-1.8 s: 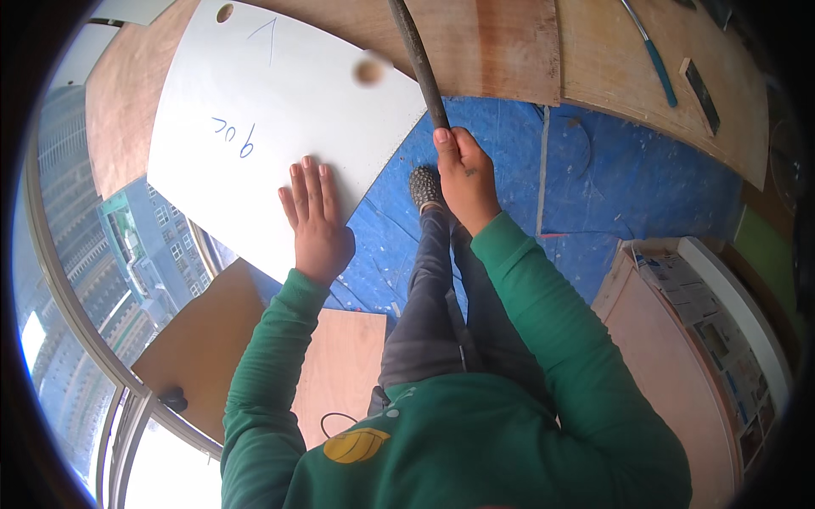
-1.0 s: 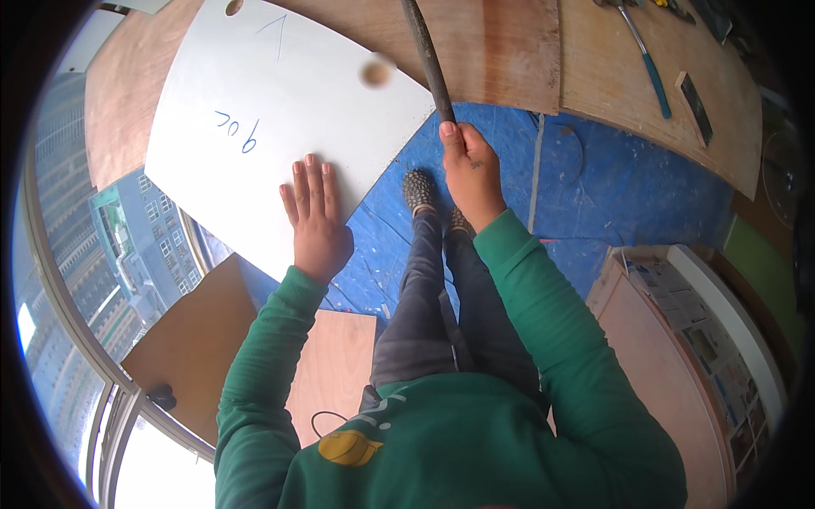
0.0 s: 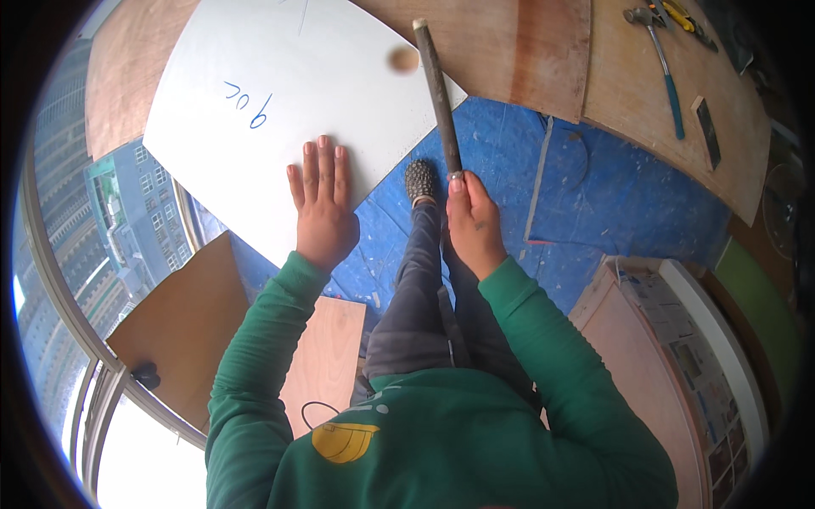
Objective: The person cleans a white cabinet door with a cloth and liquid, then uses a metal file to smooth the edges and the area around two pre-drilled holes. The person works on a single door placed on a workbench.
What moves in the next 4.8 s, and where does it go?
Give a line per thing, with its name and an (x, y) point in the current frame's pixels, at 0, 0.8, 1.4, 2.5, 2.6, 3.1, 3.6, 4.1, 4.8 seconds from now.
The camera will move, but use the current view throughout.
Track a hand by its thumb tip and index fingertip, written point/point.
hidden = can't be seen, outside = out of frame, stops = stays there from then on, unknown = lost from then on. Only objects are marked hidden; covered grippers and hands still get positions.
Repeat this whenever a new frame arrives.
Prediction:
long metal file with black handle: (442, 108) (434, 126) (454, 82) (438, 123) (455, 95) (436, 109) (389, 170) (548, 105) (629, 133)
white cabinet door with two holes: (288, 104) (289, 105) (288, 107) (289, 106) (288, 106) (290, 106) (290, 106) (290, 104) (313, 34)
left hand: (334, 211)/(337, 145) (335, 212)/(337, 146) (334, 211)/(333, 146) (334, 208)/(336, 146) (334, 211)/(336, 146) (336, 211)/(336, 146) (336, 210)/(337, 145) (335, 214)/(335, 146) (417, 102)/(416, 33)
right hand: (452, 183)/(444, 185) (456, 184)/(449, 188) (462, 147)/(453, 156) (463, 174)/(457, 181) (470, 160)/(465, 171) (448, 178)/(448, 189) (423, 216)/(421, 221) (542, 154)/(521, 158) (622, 185)/(606, 190)

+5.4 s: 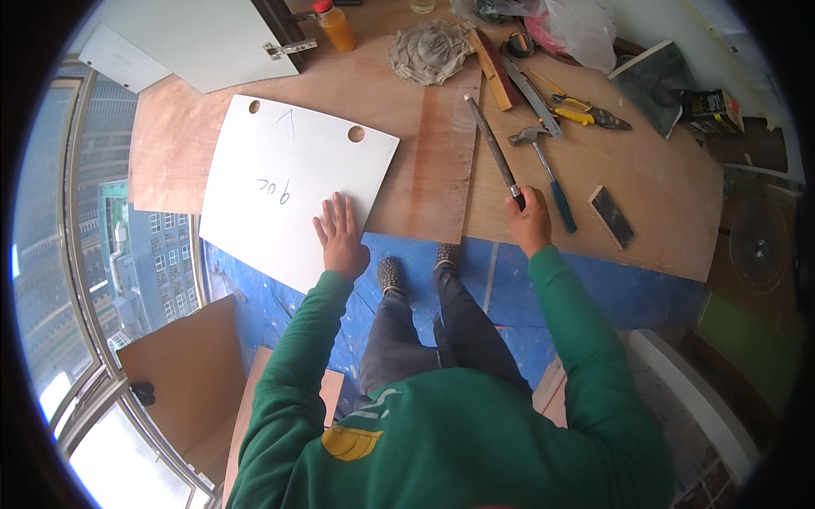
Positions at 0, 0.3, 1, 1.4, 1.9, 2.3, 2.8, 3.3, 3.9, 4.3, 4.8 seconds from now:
long metal file with black handle: (497, 153) (490, 135) stops
left hand: (357, 243)/(345, 199) (337, 187)/(315, 158) (358, 133)/(342, 102) (405, 182)/(406, 146) (346, 398)/(346, 382) (365, 319)/(362, 288) (321, 161)/(308, 133) (359, 182)/(360, 148) (252, 126)/(234, 119) (201, 245)/(188, 252) (325, 260)/(308, 228)
right hand: (509, 200)/(519, 197) (507, 178)/(514, 168) (494, 181)/(502, 164) (432, 164)/(434, 146) (373, 129)/(380, 108) (377, 126)/(384, 106) (378, 126)/(386, 106) stops

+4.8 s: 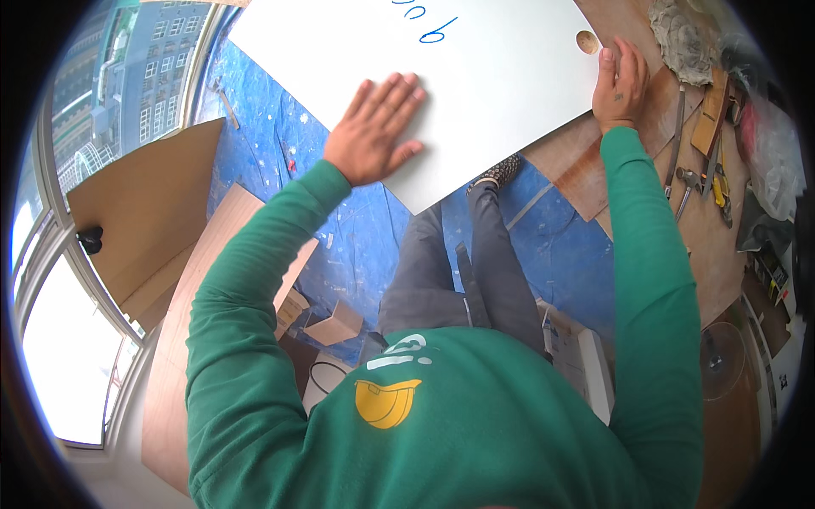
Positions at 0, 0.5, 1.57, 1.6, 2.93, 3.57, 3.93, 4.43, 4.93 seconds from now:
flat silver metal blade: (712, 162) (712, 162) (712, 162) (712, 162) (712, 162) (712, 162) (712, 162) (712, 159) (702, 127)
left hand: (421, 146)/(417, 91) (533, 179)/(554, 136) (478, 234)/(515, 216) (478, 232)/(515, 212) (380, 296)/(373, 288) (419, 218)/(425, 226) (423, 278)/(416, 254) (480, 233)/(460, 222) (429, 268)/(416, 252)
right hand: (600, 48)/(612, 36) (601, 47)/(612, 32) (600, 50)/(611, 40) (602, 51)/(613, 41) (601, 51)/(612, 42) (603, 44)/(617, 38) (582, 226)/(586, 243) (688, 186)/(693, 186) (680, 155)/(693, 152)

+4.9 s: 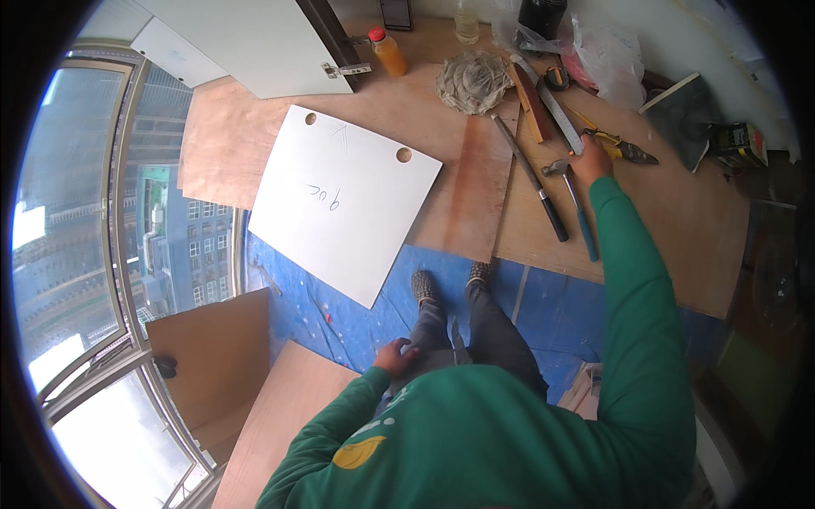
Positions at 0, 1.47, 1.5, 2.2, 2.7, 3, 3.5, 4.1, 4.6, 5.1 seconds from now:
flat silver metal blade: (560, 118) (490, 317) (494, 324) hidden hidden hidden hidden (567, 309) hidden hidden
left hand: (417, 350)/(410, 344) (317, 295)/(319, 294) (314, 294)/(316, 292) (321, 288)/(328, 283) (305, 352)/(327, 342) (314, 309)/(321, 305) (327, 329)/(360, 329) (425, 338)/(446, 325) (455, 90)/(441, 93) outside/(388, 3)
right hand: (573, 156)/(583, 143) (486, 357)/(485, 364) (481, 365)/(481, 372) (464, 373)/(469, 375) (478, 367)/(479, 369) (478, 366)/(480, 370) (500, 346)/(504, 353) (569, 358)/(572, 356) (562, 366)/(566, 375) (564, 381)/(561, 393)

